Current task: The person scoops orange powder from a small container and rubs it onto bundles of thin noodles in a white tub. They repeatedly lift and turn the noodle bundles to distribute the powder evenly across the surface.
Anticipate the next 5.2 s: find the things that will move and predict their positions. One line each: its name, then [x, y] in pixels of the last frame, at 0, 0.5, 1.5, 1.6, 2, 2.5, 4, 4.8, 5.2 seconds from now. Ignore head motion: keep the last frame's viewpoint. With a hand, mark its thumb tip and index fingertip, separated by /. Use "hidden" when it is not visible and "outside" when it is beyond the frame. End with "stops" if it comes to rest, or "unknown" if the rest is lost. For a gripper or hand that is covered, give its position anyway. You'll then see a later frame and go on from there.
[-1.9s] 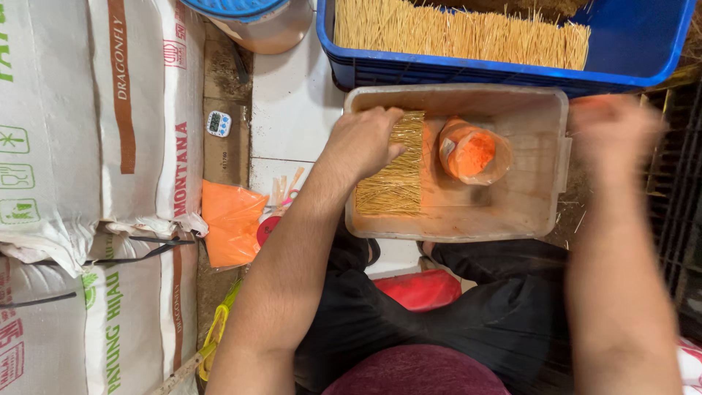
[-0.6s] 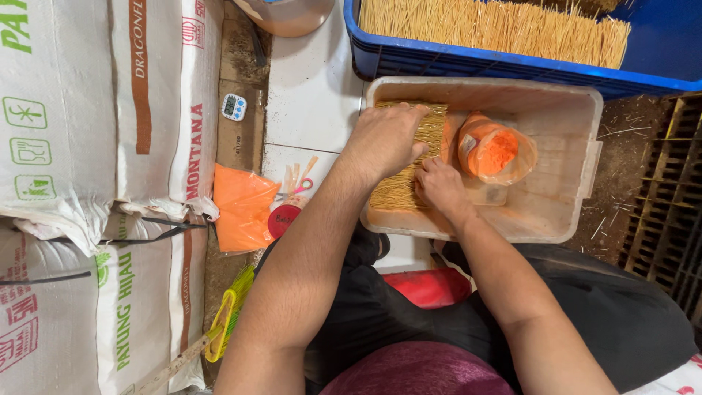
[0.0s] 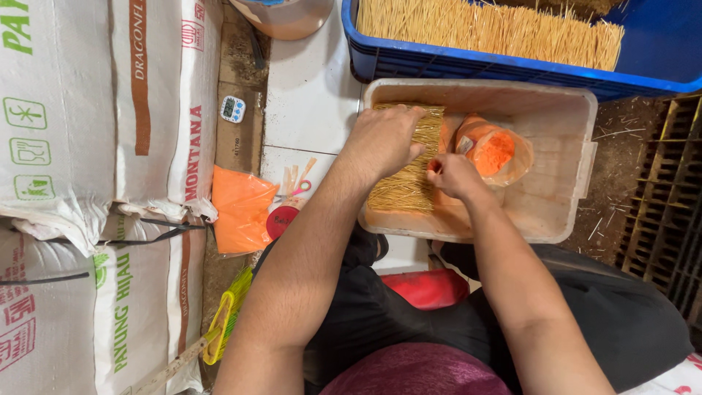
left hand: [420, 151]/[419, 112] [397, 147]/[390, 121] [389, 152]/[380, 119] [389, 152]/[380, 119] [390, 152]/[380, 121] [390, 154]/[380, 122] stops
right hand: [431, 172]/[433, 170] [443, 159]/[437, 173] [481, 141]/[480, 144] [494, 152]/[492, 148] [477, 160]/[479, 152] [439, 183]/[438, 175] [415, 176]/[411, 175] [400, 180]/[397, 180] [479, 131]/[483, 131]

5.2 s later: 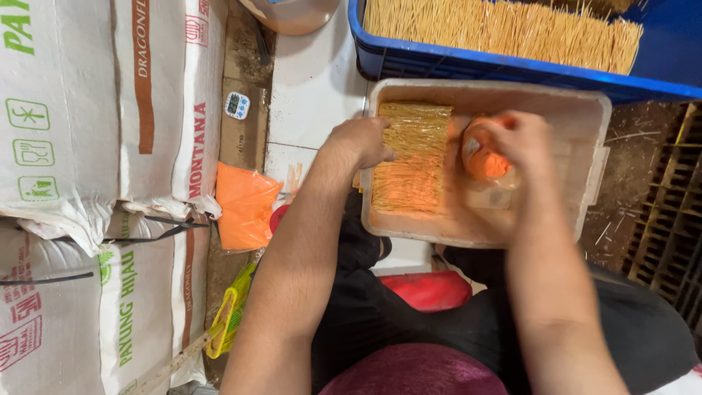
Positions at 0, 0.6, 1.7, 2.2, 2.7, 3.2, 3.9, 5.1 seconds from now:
left hand: [394, 160]/[387, 122] [394, 160]/[383, 125] [398, 161]/[382, 138] [399, 161]/[382, 135] [393, 159]/[383, 137] [397, 159]/[379, 142] [396, 156]/[379, 135] [396, 155]/[379, 136]
right hand: [484, 133]/[488, 132] [492, 168]/[496, 159] [395, 172]/[391, 170] [402, 161]/[400, 156] [392, 147]/[391, 140] [406, 143]/[404, 142] [418, 152]/[410, 144] [473, 148]/[476, 144]

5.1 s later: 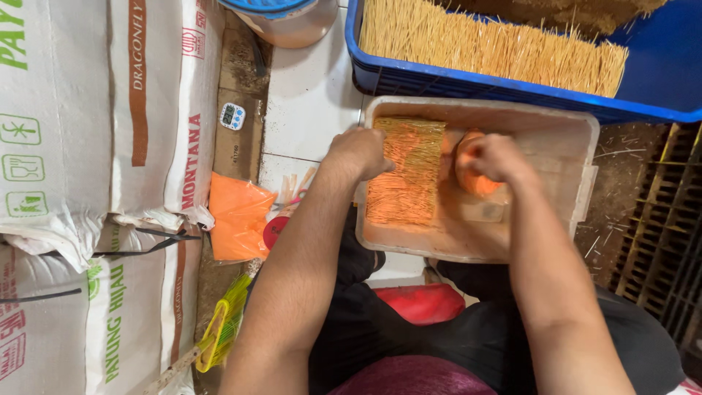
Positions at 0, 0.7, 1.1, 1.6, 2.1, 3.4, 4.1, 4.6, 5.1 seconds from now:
right hand: [468, 162]/[471, 158] [445, 145]/[443, 139] [436, 150]/[435, 148] [425, 143]/[426, 141] [420, 152]/[421, 149] [483, 177]/[486, 169] [439, 127]/[445, 122] [440, 127]/[446, 122] [421, 125]/[421, 120]

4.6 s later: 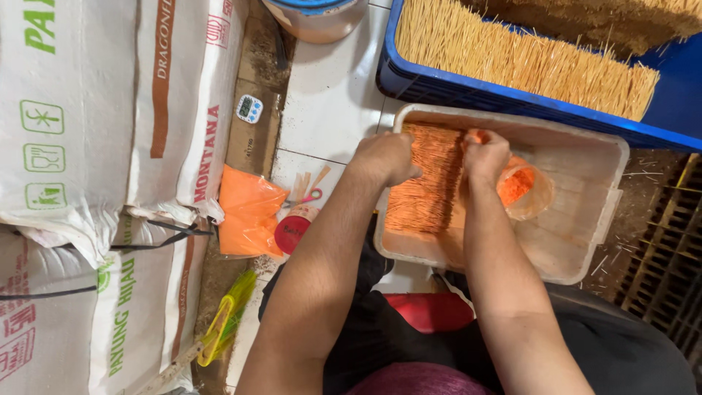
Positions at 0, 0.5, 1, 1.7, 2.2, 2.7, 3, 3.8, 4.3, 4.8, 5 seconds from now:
left hand: [420, 177]/[404, 155] [420, 175]/[406, 147] [421, 176]/[404, 153] [411, 170]/[411, 139] [416, 173]/[407, 142] [414, 175]/[409, 140] [415, 177]/[407, 144] [413, 177]/[401, 148] [413, 176]/[405, 142] stops
right hand: [462, 134]/[468, 130] [443, 131]/[444, 127] [470, 143]/[471, 135] [478, 137]/[465, 138] [466, 161]/[459, 162] [453, 179]/[457, 176] [451, 189]/[444, 192] [455, 184]/[446, 188] [462, 169]/[451, 175] [475, 152]/[456, 156] [479, 149]/[457, 154]

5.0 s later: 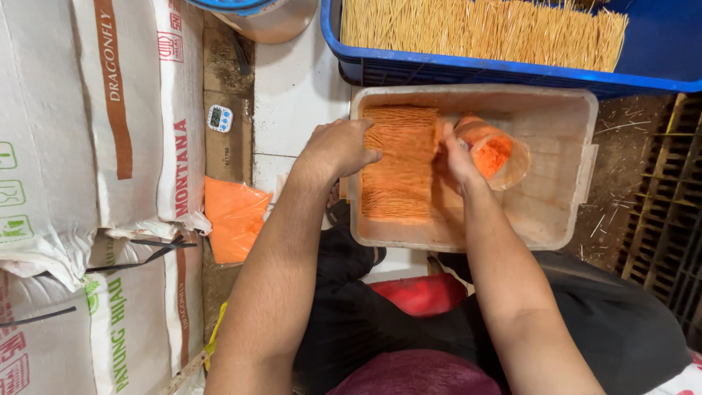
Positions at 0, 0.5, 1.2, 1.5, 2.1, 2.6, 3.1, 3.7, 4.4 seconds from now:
right hand: [449, 121]/[432, 130] [440, 111]/[434, 122] [432, 108]/[432, 118] [435, 123]/[431, 128] [434, 152]/[430, 165] [422, 170]/[427, 175] [475, 158]/[479, 160] [487, 166]/[490, 158] [431, 165]/[434, 163]

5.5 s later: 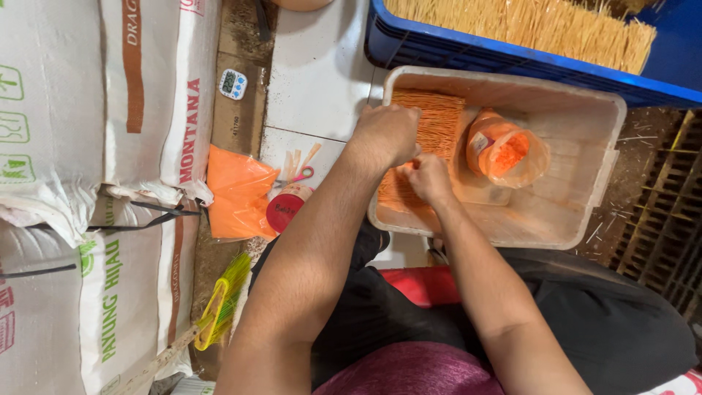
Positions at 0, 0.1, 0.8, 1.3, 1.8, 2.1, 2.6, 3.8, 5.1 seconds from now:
right hand: [398, 176]/[398, 175] [401, 164]/[398, 164] [417, 150]/[421, 153] [446, 151]/[449, 153] [495, 125]/[497, 118] [488, 165]/[491, 150] [486, 120]/[488, 117] [461, 124]/[458, 137] [438, 165]/[439, 181]

